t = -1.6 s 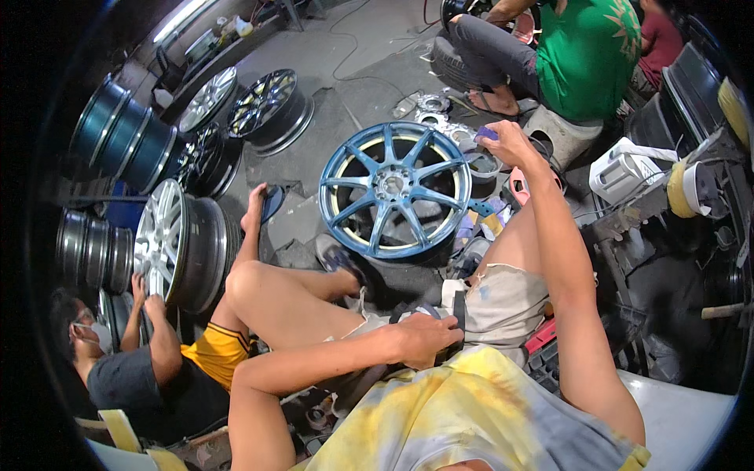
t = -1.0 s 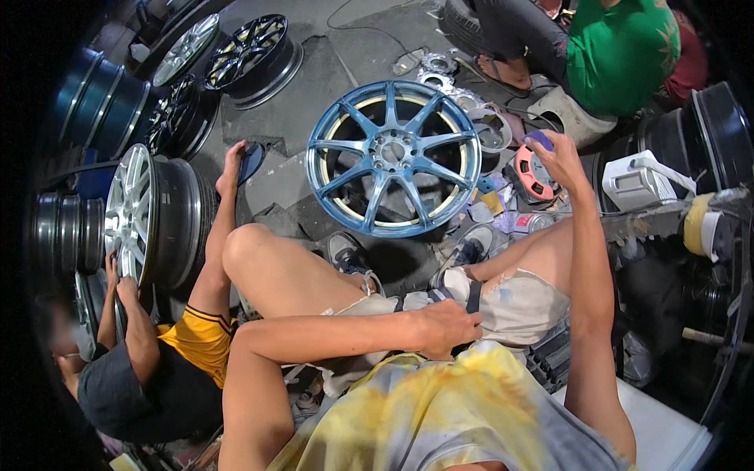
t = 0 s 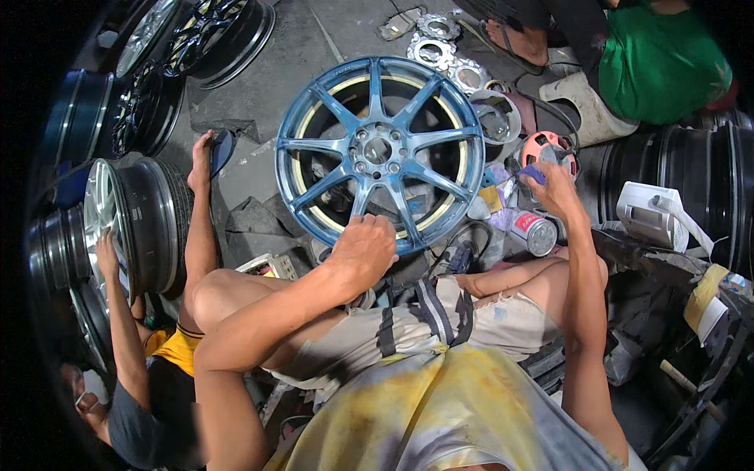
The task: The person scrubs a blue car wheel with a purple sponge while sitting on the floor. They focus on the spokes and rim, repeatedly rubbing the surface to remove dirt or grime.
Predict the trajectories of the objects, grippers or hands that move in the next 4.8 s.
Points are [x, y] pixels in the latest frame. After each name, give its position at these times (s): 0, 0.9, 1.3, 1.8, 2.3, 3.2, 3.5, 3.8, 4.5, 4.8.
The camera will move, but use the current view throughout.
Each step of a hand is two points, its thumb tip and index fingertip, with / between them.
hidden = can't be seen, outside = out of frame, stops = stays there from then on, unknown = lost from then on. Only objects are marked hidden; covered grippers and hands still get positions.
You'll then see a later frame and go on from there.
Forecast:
purple sanding sponge: [533, 174] [523, 179] [516, 175] [525, 186] [481, 204] [496, 165] [489, 152] [487, 147] [455, 184] [408, 216]
blue alloy car wheel: [378, 150] [378, 150] [378, 150] [378, 150] [377, 149] [375, 148] [379, 155] [397, 170] [393, 176] [393, 178]
left hand: [391, 261]/[381, 240] [407, 219]/[375, 166] [410, 198]/[369, 146] [436, 215]/[400, 216] [352, 160]/[331, 165] [343, 153]/[326, 184] [353, 165]/[335, 196] [372, 183]/[358, 208] [342, 162]/[332, 179] [336, 162]/[328, 177]
right hand: [527, 179]/[533, 177] [517, 179]/[522, 175] [511, 178]/[516, 174] [519, 188]/[527, 186] [469, 210]/[473, 213] [486, 170]/[493, 169] [481, 151]/[490, 150] [482, 154]/[483, 148] [442, 184]/[451, 187] [397, 213]/[410, 209]

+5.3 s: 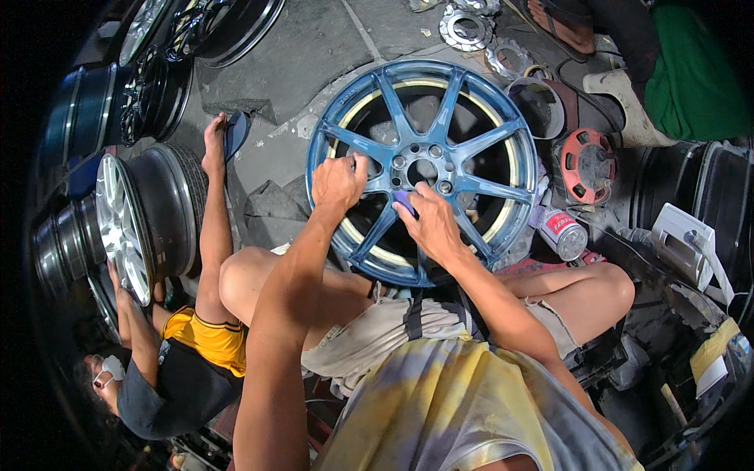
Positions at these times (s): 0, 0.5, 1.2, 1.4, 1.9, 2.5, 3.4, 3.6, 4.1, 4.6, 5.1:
purple sanding sponge: [405, 203] [403, 197] [402, 186] [406, 194] [412, 201] [406, 200] [409, 196] [414, 195] [407, 180] [408, 184] [413, 199]
right hand: [402, 207]/[408, 200] [405, 206]/[405, 200] [405, 193]/[410, 194] [408, 196]/[411, 199] [412, 205]/[417, 209] [409, 204]/[408, 202] [411, 203]/[411, 201] [412, 198]/[420, 203] [408, 185]/[416, 191] [410, 190]/[417, 194] [412, 200]/[413, 198]

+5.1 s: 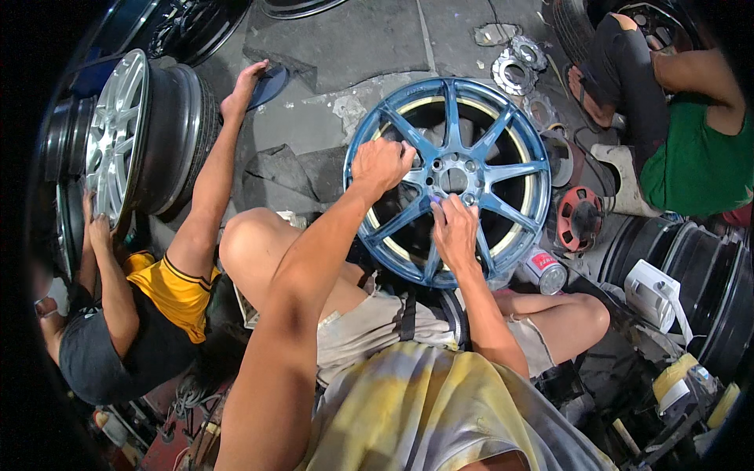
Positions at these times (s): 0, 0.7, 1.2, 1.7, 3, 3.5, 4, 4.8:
purple sanding sponge: [437, 203] [434, 188] [433, 195] [426, 204] [431, 206] [435, 205] [431, 185] [453, 212]
right hand: [435, 203]/[437, 201] [434, 193]/[438, 197] [433, 199]/[436, 201] [431, 211]/[429, 196] [432, 213]/[432, 207] [436, 210]/[435, 205] [433, 194]/[434, 191] [454, 213]/[459, 213]

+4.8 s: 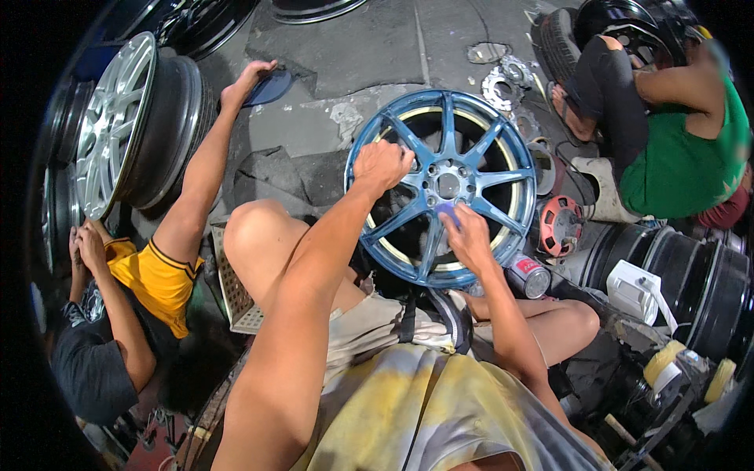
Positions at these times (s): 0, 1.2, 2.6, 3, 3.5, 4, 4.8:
purple sanding sponge: [447, 213] [512, 192] [505, 210] [502, 212] [498, 214] [432, 183] [417, 169]
blue alloy car wheel: [447, 185] [436, 161] stops
left hand: [410, 152]/[395, 159] [399, 179]/[380, 191] [452, 215]/[434, 192] [437, 219]/[429, 182] [433, 203]/[417, 166] [395, 131]/[373, 144] [393, 133]/[373, 148]
right hand: [447, 214]/[452, 215] [513, 195]/[510, 193] [501, 215]/[505, 208] [499, 216]/[502, 211] [496, 217]/[499, 210] [429, 190]/[433, 185] [417, 179]/[417, 168]

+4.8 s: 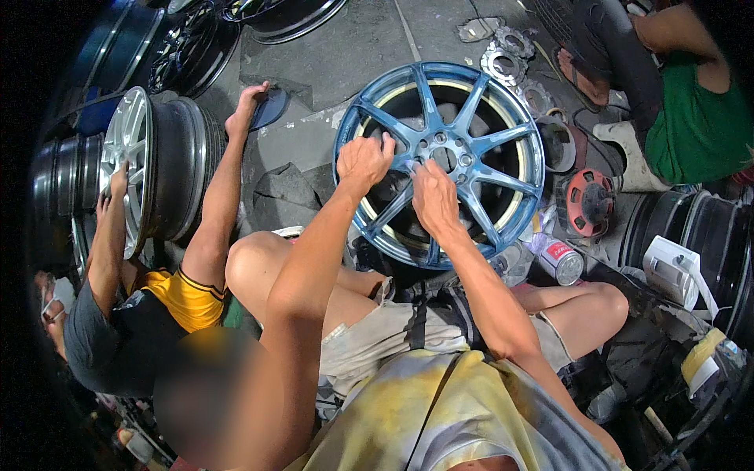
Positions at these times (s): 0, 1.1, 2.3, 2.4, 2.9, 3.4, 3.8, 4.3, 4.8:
purple sanding sponge: [418, 168] [415, 175] [420, 167] [420, 173] [416, 170] [418, 183] [419, 167] [425, 162] [526, 197]
right hand: [419, 179]/[418, 167] [420, 186]/[418, 177] [423, 178]/[428, 184] [423, 182]/[425, 182] [419, 182]/[417, 171] [423, 191]/[421, 183] [422, 176]/[426, 177] [425, 172]/[433, 173] [523, 203]/[519, 200]

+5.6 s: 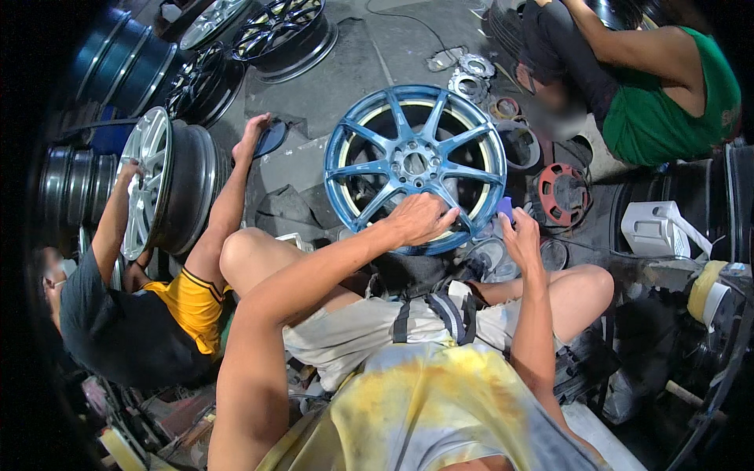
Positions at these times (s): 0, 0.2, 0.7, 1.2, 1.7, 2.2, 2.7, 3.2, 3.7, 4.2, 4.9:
purple sanding sponge: [504, 208] [506, 209] [489, 158] [475, 199] [406, 157] [405, 154] stops
left hand: [450, 224]/[433, 206] [411, 203]/[397, 172] [388, 205]/[372, 193] [380, 153]/[363, 167] [371, 148]/[363, 162] stops
right hand: [505, 214]/[507, 217] [505, 215]/[507, 219] [485, 162]/[493, 168] [472, 200]/[476, 206] [411, 167]/[407, 157] [411, 162]/[408, 156] [413, 161]/[409, 154] [413, 161]/[407, 154] [413, 164]/[407, 158] [414, 158]/[411, 151] [416, 164]/[410, 157]

